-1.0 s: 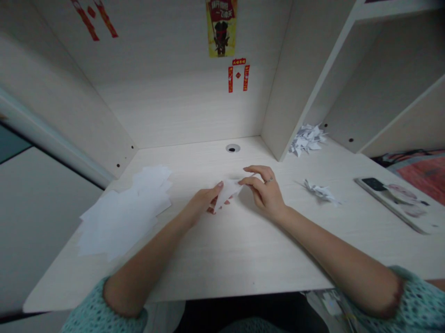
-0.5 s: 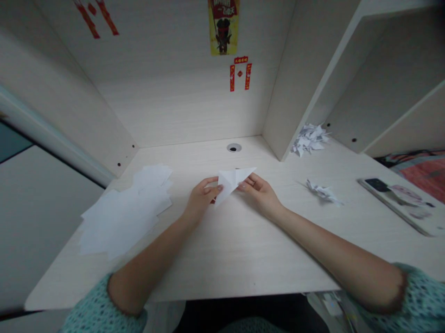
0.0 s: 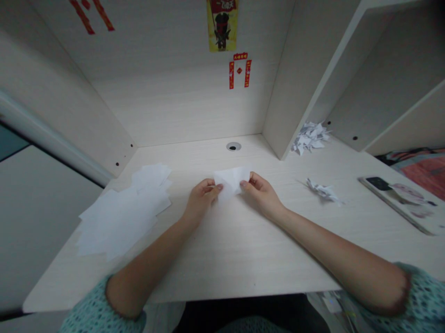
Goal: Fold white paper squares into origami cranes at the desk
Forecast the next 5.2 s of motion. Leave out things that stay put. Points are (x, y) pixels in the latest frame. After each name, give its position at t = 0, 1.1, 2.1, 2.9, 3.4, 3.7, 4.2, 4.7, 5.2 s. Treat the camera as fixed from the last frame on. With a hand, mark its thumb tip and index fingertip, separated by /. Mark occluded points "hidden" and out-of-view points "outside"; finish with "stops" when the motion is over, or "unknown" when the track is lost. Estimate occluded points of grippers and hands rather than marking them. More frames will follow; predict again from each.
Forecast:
folded white paper square: (232, 181) (233, 181) (232, 184) (228, 184) (227, 186) (228, 189) (228, 190) (229, 191) (230, 195)
left hand: (223, 185)/(221, 188) (224, 185)/(218, 173) (225, 189)/(225, 179) (223, 186)/(211, 164) (220, 185)/(212, 165) (223, 188)/(219, 170) stops
right hand: (241, 183)/(243, 184) (242, 184)/(242, 168) (235, 193)/(236, 175) (238, 193)/(236, 176) (237, 193)/(235, 177) (238, 192)/(235, 179) (239, 191)/(236, 179) (241, 189)/(238, 185) (238, 193)/(237, 184)

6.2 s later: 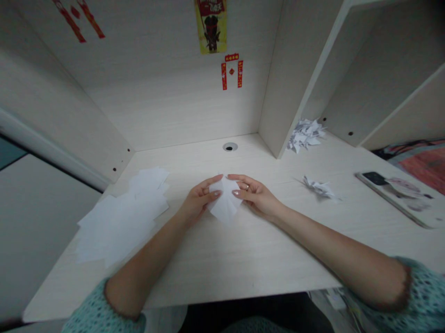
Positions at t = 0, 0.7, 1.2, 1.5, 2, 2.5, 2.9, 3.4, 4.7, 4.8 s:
folded white paper square: (225, 198) (225, 201) (226, 200) (228, 192) (231, 191) (231, 193) (231, 194) (229, 194) (225, 191) (228, 192)
left hand: (221, 192)/(221, 176) (223, 193)/(224, 187) (222, 190)/(226, 190) (220, 189)/(222, 188) (222, 191)/(224, 188) (223, 191)/(225, 186) (222, 190)/(224, 184) (219, 187)/(224, 186) (219, 189)/(220, 183) (220, 190)/(221, 184)
right hand: (235, 194)/(229, 178) (232, 193)/(229, 187) (233, 193)/(229, 188) (237, 184)/(232, 181) (241, 193)/(234, 177) (241, 196)/(227, 184) (242, 198)/(224, 188) (238, 199)/(222, 189) (232, 206)/(226, 188) (234, 206)/(227, 185)

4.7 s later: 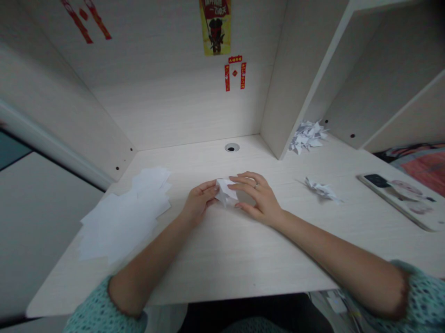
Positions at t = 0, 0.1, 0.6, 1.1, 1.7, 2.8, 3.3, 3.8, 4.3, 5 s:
left hand: (221, 189)/(222, 183) (222, 190)/(223, 184) (225, 193)/(225, 188) (223, 191)/(224, 187) (223, 190)/(224, 185) (232, 200)/(232, 195) (233, 198)/(234, 198) stops
right hand: (234, 206)/(228, 188) (236, 206)/(229, 186) (233, 213)/(225, 187) (233, 209)/(224, 191) (232, 204)/(230, 199) (233, 192)/(236, 196) (233, 193)/(234, 196) (233, 192)/(236, 199) stops

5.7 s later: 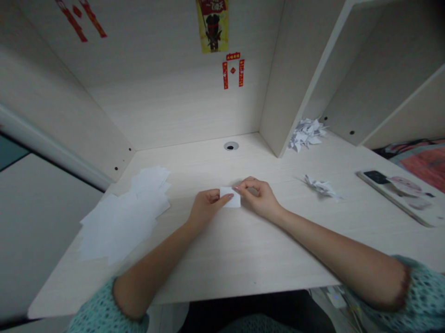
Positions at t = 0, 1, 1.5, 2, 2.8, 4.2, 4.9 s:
folded white paper square: (230, 196) (234, 192) (237, 191) (228, 182) stops
left hand: (232, 196)/(231, 201) (228, 197)/(228, 206) (235, 200)/(234, 210) (227, 192)/(229, 203) (230, 192)/(231, 202) (229, 192)/(227, 202) (216, 182)/(217, 191)
right hand: (237, 187)/(237, 194) (240, 182)/(240, 187) (243, 178)/(240, 185) (231, 194)/(231, 196) (235, 188)/(238, 194) (229, 197)/(231, 203) (230, 198)/(236, 203)

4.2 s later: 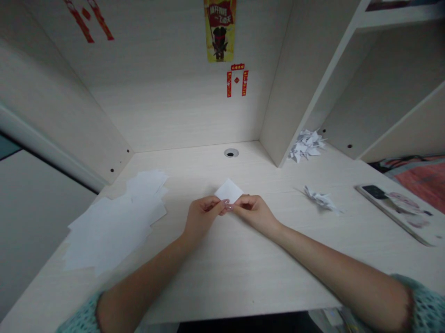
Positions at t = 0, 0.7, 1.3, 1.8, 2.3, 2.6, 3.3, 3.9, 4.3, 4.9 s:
folded white paper square: (229, 191) (229, 193) (224, 197) (222, 200) (228, 190) (233, 193) (230, 198) (225, 191) (227, 193) (232, 195)
left hand: (229, 201)/(226, 211) (215, 190)/(216, 199) (228, 202)/(228, 205) (220, 193)/(223, 198) (201, 181)/(205, 179) (225, 200)/(227, 203) (226, 200)/(217, 182) (223, 199)/(224, 192) (221, 200)/(225, 195) (230, 204)/(228, 197)
right hand: (228, 207)/(230, 212) (229, 208)/(236, 213) (227, 211)/(231, 217) (227, 211)/(232, 219) (230, 205)/(232, 213) (227, 210)/(228, 212) (235, 201)/(236, 188) (233, 204)/(228, 189) (232, 202)/(230, 197) (237, 196)/(237, 200)

